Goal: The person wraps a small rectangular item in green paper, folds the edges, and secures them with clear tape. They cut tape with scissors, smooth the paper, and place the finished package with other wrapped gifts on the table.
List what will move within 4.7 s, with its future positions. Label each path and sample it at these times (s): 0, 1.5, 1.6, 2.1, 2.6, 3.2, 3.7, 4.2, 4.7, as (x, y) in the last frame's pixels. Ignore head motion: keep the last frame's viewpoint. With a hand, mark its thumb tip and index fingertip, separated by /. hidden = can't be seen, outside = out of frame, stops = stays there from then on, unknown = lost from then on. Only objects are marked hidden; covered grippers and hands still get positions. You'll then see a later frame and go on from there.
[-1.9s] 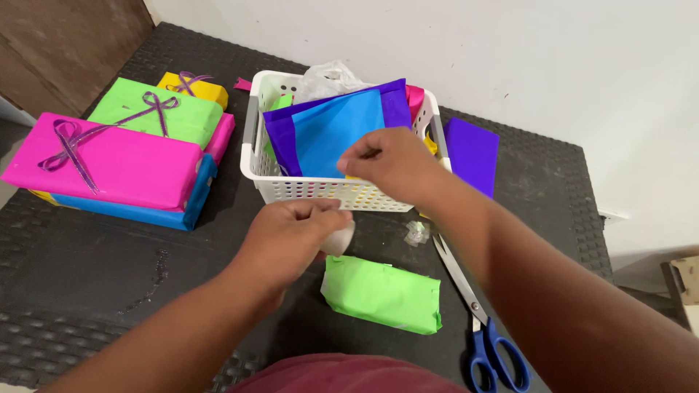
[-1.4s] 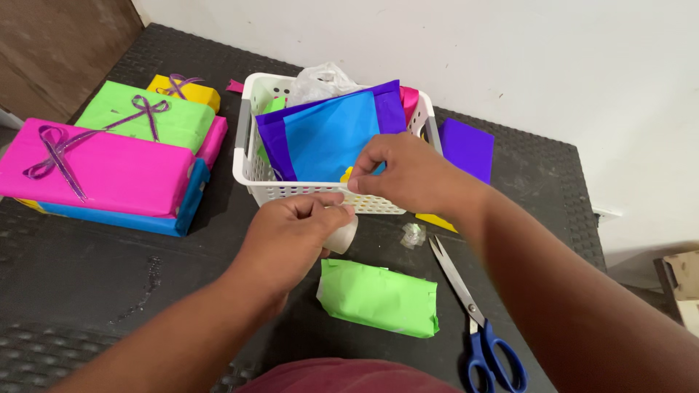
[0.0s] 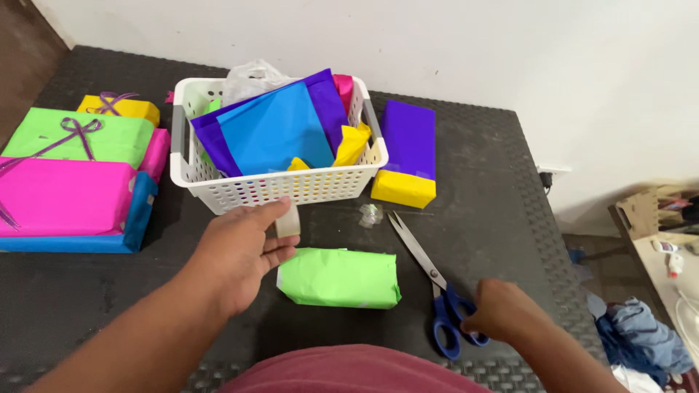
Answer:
roll of clear tape: (287, 221) (275, 221) (274, 221) (274, 218) (260, 239) (312, 241) (310, 223) (309, 217) (294, 234)
blue-handled scissors: (437, 278) (368, 197) (356, 199) (337, 189) (349, 205) (318, 122) (289, 104) (253, 118) (426, 200)
left hand: (284, 204)/(285, 206) (274, 202)/(276, 209) (274, 200)/(277, 209) (275, 197)/(278, 208) (258, 217)/(280, 213) (322, 223)/(308, 214) (311, 195)/(316, 224) (310, 199)/(313, 215) (303, 215)/(299, 206)
right hand: (470, 330)/(486, 314) (418, 207)/(413, 210) (405, 206)/(400, 209) (387, 199)/(381, 199) (399, 227)/(397, 230) (331, 202)/(336, 182) (323, 173)/(331, 146) (309, 167)/(315, 132) (475, 236)/(471, 225)

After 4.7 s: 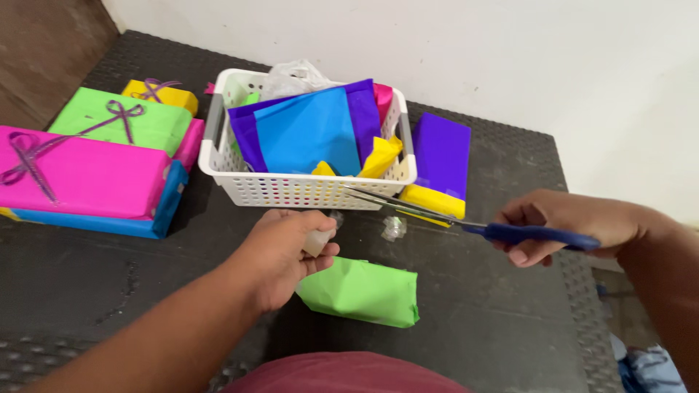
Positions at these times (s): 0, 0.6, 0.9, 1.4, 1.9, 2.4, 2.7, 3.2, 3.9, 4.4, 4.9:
roll of clear tape: (318, 239) (329, 239) (353, 270) (355, 275) (312, 267) (318, 275) (323, 280) (326, 279) (332, 292) (282, 281) (299, 253)
blue-handled scissors: (459, 223) (423, 180) (406, 163) (398, 141) (471, 232) (445, 281) (442, 283) (468, 249) (365, 122) (320, 114) (321, 111)
piece of clear tape: hidden hidden hidden hidden (335, 224) (340, 229) (349, 230) (337, 197) (361, 217) hidden hidden
left hand: (329, 221)/(325, 212) (339, 232)/(325, 206) (357, 263)/(354, 225) (376, 262)/(385, 222) (322, 269)/(337, 212) (323, 283)/(336, 217) (330, 292)/(346, 221) (325, 290)/(325, 182) (333, 302)/(335, 185) (298, 283)/(276, 184) (297, 270)/(270, 166)
right hand: (504, 265)/(499, 252) (425, 249)/(431, 243) (390, 232)/(394, 216) (395, 221)/(394, 202) (508, 278)/(497, 271) (505, 347)/(491, 324) (491, 345)/(484, 325) (486, 313)/(494, 312) (373, 200)/(376, 188) (333, 175)/(344, 171) (341, 170)/(359, 148)

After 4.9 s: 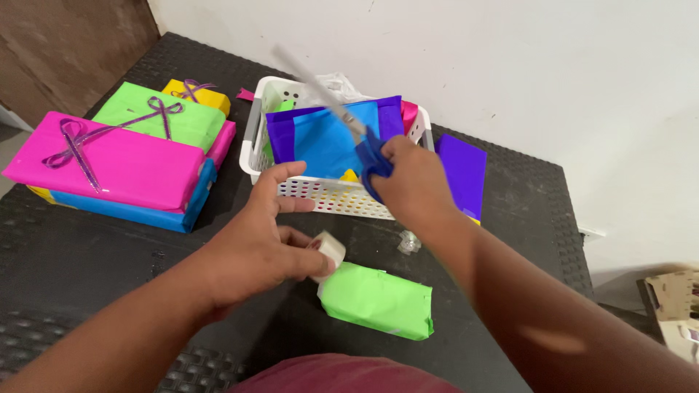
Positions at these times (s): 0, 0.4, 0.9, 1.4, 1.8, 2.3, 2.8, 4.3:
roll of clear tape: (325, 254) (359, 257) (366, 260) (372, 273) (307, 239) (326, 260) (340, 278) (310, 295)
blue-handled scissors: (352, 122) (378, 165) (416, 140) (438, 136) (478, 251) (441, 279) (451, 296) (492, 317)
piece of clear tape: hidden hidden hidden hidden hidden (341, 223) (361, 234) (320, 228)
left hand: (325, 269)/(302, 170) (357, 274)/(338, 161) (378, 251)/(355, 214) (398, 257)/(399, 223) (317, 220)/(322, 184) (336, 254)/(343, 209) (345, 276)/(357, 225) (313, 297)/(303, 224)
right hand: (365, 179)/(384, 160) (379, 235)/(380, 222) (398, 217)/(400, 201) (408, 209)/(412, 199) (513, 305)/(498, 297) (496, 338)/(477, 321) (506, 362)/(492, 343) (492, 368)/(504, 366)

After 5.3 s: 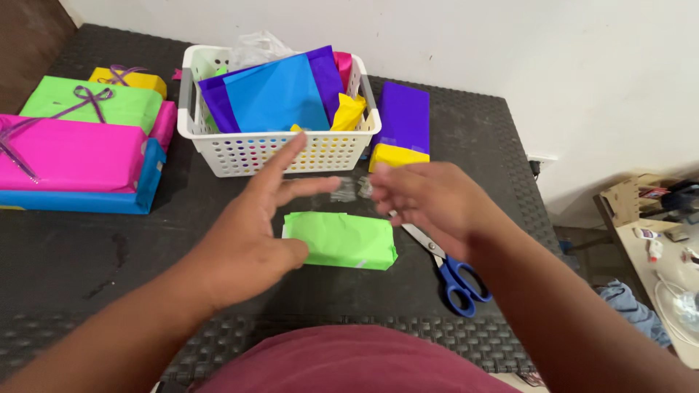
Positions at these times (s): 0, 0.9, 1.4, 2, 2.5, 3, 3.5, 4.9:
small green wrapped package: (339, 240) (338, 227) (346, 222) (348, 224) (341, 226) (345, 220) (336, 221) (342, 224)
piece of clear tape: (344, 190) (377, 185) (391, 182) (394, 167) (387, 168) (381, 168) (374, 169) (356, 172)
left hand: (301, 248)/(302, 133) (327, 225)/(300, 211) (333, 239)/(317, 212) (339, 249)/(318, 201) (334, 249)/(311, 211) (339, 247)/(321, 218) (330, 238)/(325, 216) (336, 241)/(335, 223)
right hand: (383, 178)/(375, 190) (364, 245)/(373, 199) (378, 235)/(396, 184) (376, 206)/(403, 161) (348, 204)/(327, 143) (359, 183)/(379, 108) (360, 238)/(381, 170) (360, 241)/(365, 175)

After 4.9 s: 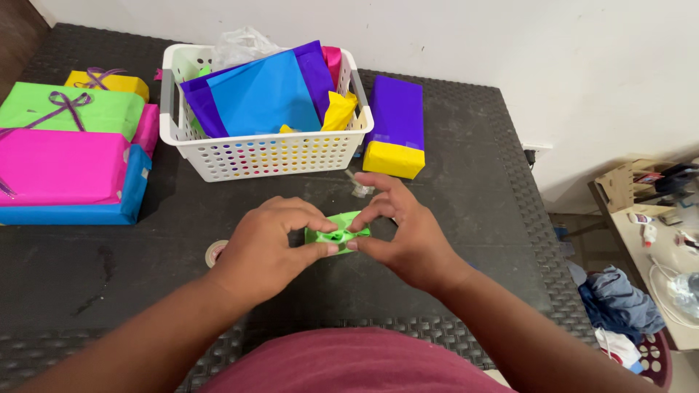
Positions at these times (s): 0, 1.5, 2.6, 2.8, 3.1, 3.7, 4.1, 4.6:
small green wrapped package: (337, 233) (327, 185) (332, 170) (326, 172) (330, 175) (271, 185) (174, 170) (171, 169)
piece of clear tape: (351, 177) (377, 117) (424, 91) (401, 156) (372, 185) hidden hidden hidden
left hand: (331, 250)/(330, 230) (341, 168)/(306, 144) (337, 198)/(298, 106) (330, 192)/(285, 118) (336, 194)/(286, 121) (280, 205)/(226, 134) (183, 191)/(103, 114) (178, 185)/(103, 113)
right hand: (356, 248)/(360, 179) (357, 216)/(386, 122) (369, 191)/(428, 98) (407, 167)/(402, 169) (385, 178)/(376, 189) (357, 167)/(363, 154) (311, 120)/(313, 116) (308, 126)/(313, 124)

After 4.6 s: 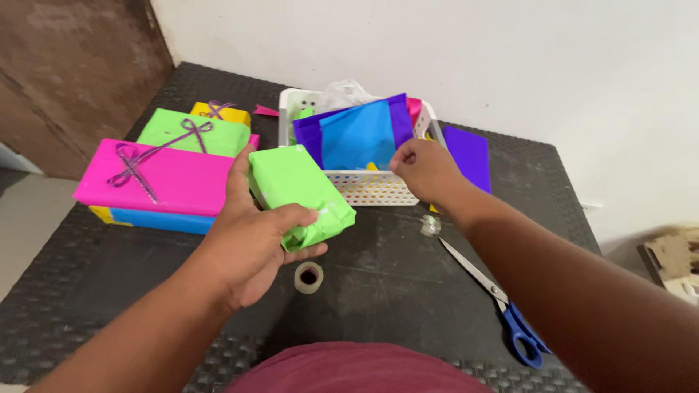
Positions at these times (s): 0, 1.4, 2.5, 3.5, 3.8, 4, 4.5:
small green wrapped package: (299, 196) (374, 208) (297, 156) (410, 207) (423, 219) (431, 228) (436, 255)
piece of clear tape: hidden hidden (375, 158) (500, 166) (494, 192) (481, 205) (425, 220)
left hand: (311, 211)/(250, 145) (381, 233)/(337, 162) (259, 155)/(281, 163) (391, 233)/(373, 159) (412, 249)/(398, 191) (416, 257)/(399, 198) (433, 274)/(418, 223)
right hand: (391, 168)/(394, 167) (408, 222)/(408, 198) (378, 150)/(377, 148) (475, 229)/(505, 168) (535, 192)/(507, 179) (501, 203)/(490, 213) (431, 235)/(430, 221)

